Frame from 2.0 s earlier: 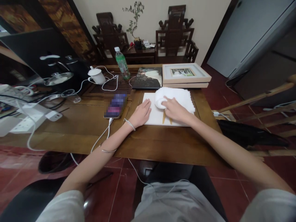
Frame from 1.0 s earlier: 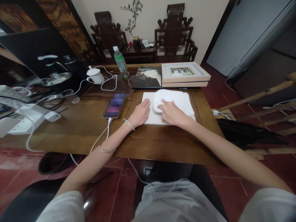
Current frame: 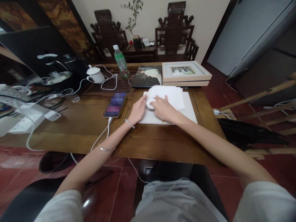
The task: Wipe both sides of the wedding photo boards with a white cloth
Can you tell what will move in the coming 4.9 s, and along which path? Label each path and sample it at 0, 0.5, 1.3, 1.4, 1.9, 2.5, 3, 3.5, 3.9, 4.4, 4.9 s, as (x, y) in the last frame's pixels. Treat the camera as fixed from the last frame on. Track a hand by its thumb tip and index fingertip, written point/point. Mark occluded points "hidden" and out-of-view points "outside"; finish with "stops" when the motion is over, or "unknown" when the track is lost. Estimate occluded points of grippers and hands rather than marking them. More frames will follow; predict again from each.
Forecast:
white cloth: (166, 97) (173, 110) (180, 91) (189, 92) (198, 115) (192, 102) (186, 101) (173, 100) (174, 108) (163, 103) (173, 95)
left hand: (145, 100)/(148, 96) (149, 102)/(152, 98) (151, 108)/(155, 105) (151, 108)/(155, 105) (151, 108)/(154, 104) (151, 108)/(154, 104) (151, 108)/(154, 105) (150, 108)/(153, 103) (150, 108)/(154, 103) (145, 97)/(150, 94) (151, 107)/(155, 103)
right hand: (158, 108)/(151, 108) (167, 119)/(163, 123) (173, 90)/(169, 92) (183, 93)/(179, 95) (199, 125)/(199, 127) (191, 111)/(191, 111) (188, 104)/(188, 104) (166, 111)/(160, 112) (171, 118)/(165, 121) (157, 116)/(152, 120) (168, 99)/(166, 103)

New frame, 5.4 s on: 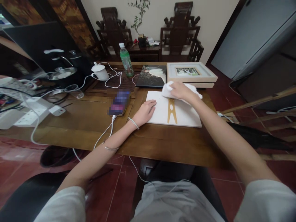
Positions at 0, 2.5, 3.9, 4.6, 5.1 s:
white cloth: (179, 91) (229, 94) (197, 119) stops
white wedding photo board: (172, 109) (177, 147) (149, 113) stops
left hand: (154, 107)/(158, 104) (154, 155)/(153, 144) (145, 122)/(141, 114) (144, 124)/(139, 117) (141, 121)/(138, 116)
right hand: (174, 92)/(171, 94) (267, 80)/(235, 86) (158, 89)/(156, 85) (152, 86)/(151, 80) (152, 85)/(149, 79)

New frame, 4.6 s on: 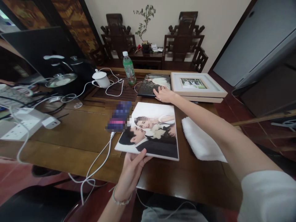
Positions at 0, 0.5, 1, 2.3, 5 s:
white cloth: (203, 142) (203, 142) (203, 142) (203, 142) (254, 131)
white wedding photo board: (151, 129) (151, 129) (152, 128) (150, 96) (156, 88)
dark wedding photo board: (155, 86) (153, 86) (153, 81) (153, 70) hidden
left hand: (147, 147)/(140, 135) (143, 142)/(140, 133) (144, 143)/(140, 131) (145, 100)/(146, 97) unknown
right hand: (155, 97)/(154, 90) (155, 96)/(152, 89) (160, 88)/(152, 82) (166, 78)/(160, 72) (252, 123)/(251, 117)

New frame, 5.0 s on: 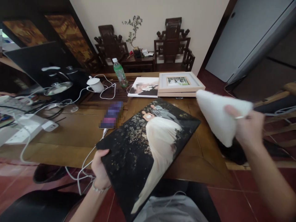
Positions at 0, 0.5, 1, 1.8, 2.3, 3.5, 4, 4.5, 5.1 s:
white cloth: (223, 115) (233, 112) (245, 108) (194, 125) (193, 124) (186, 101) (192, 125) (186, 102) (188, 109)
dark wedding photo board: hidden hidden (164, 125) (165, 118) stops

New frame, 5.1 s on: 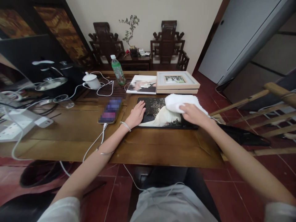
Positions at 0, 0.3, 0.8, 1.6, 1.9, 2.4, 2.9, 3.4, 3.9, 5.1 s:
white cloth: (184, 105) (184, 99) (183, 119) (179, 127) (170, 105) (169, 109) (168, 109) (165, 103) (166, 117) (167, 97)
right hand: (187, 113)/(180, 114) (187, 107)/(181, 108) (183, 132)/(174, 133) (180, 141)/(169, 142) (169, 114)/(161, 115) (167, 121)/(159, 121) (165, 119)/(157, 119) (161, 112)/(154, 112) (163, 128)/(155, 129) (163, 104)/(157, 105)

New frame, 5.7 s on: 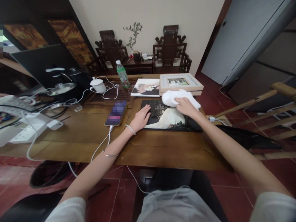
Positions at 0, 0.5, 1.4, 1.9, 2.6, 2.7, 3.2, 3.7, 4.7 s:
white cloth: (179, 99) (195, 127) (197, 128) (190, 100) (193, 115) (191, 106) (193, 108) (190, 114) (186, 123)
right hand: (179, 106)/(174, 107) (198, 143)/(189, 146) (199, 144)/(191, 146) (189, 110)/(182, 109) (196, 127)/(189, 130) (192, 115)/(187, 118) (196, 117)/(191, 120) (194, 124)/(190, 127) (187, 135)/(179, 137)

